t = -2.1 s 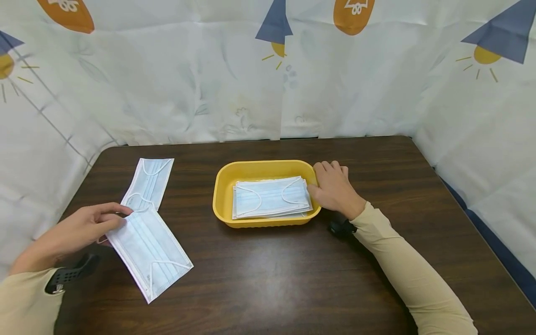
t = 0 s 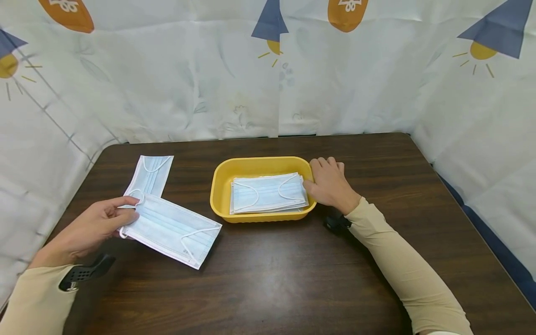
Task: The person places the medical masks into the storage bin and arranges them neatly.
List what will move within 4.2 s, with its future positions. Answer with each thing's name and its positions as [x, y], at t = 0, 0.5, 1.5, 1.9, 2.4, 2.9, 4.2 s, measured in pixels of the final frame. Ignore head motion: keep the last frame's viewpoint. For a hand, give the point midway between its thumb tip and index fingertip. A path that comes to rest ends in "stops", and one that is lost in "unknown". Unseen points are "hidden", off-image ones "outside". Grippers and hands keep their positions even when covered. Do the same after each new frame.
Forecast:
light blue medical mask: [171, 229] [180, 222] [201, 197] [212, 190] [226, 186] [242, 185] [268, 184]
left hand: [126, 212] [134, 205] [157, 188] [168, 184] [184, 182] [201, 179] [228, 177]

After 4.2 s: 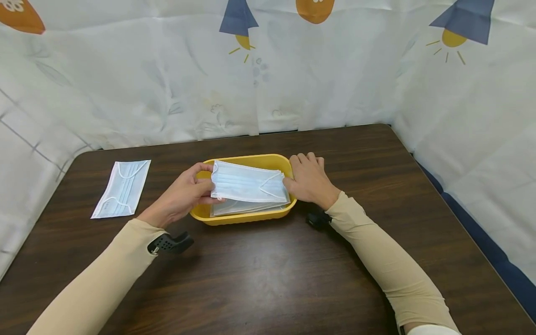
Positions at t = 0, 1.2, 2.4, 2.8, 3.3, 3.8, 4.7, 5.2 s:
left hand: [204, 179] [190, 174] [113, 176] [92, 178] [81, 189] [85, 197] stops

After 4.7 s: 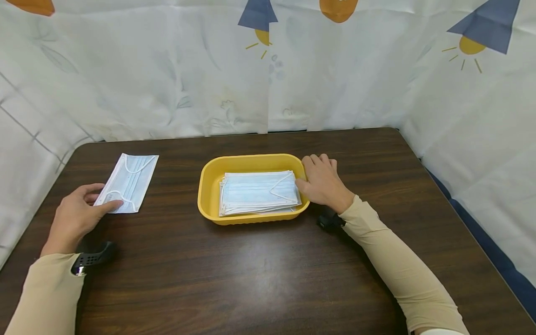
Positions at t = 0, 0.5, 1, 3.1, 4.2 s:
light blue medical mask: [127, 183] [127, 182] [128, 182] [144, 175] [159, 169]
left hand: [93, 194] [91, 192] [90, 192] [98, 180] [109, 171]

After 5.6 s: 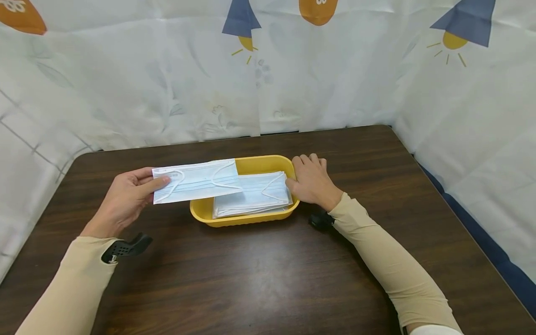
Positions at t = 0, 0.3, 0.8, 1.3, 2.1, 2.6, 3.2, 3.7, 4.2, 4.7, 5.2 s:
light blue medical mask: [196, 181] [204, 181] [213, 179] [222, 179] [241, 183] [250, 185] [251, 187] [251, 188] [251, 191] stops
left hand: [157, 177] [165, 175] [175, 170] [185, 169] [206, 172] [216, 173] [217, 174] [218, 173] [209, 174] [204, 174] [201, 175]

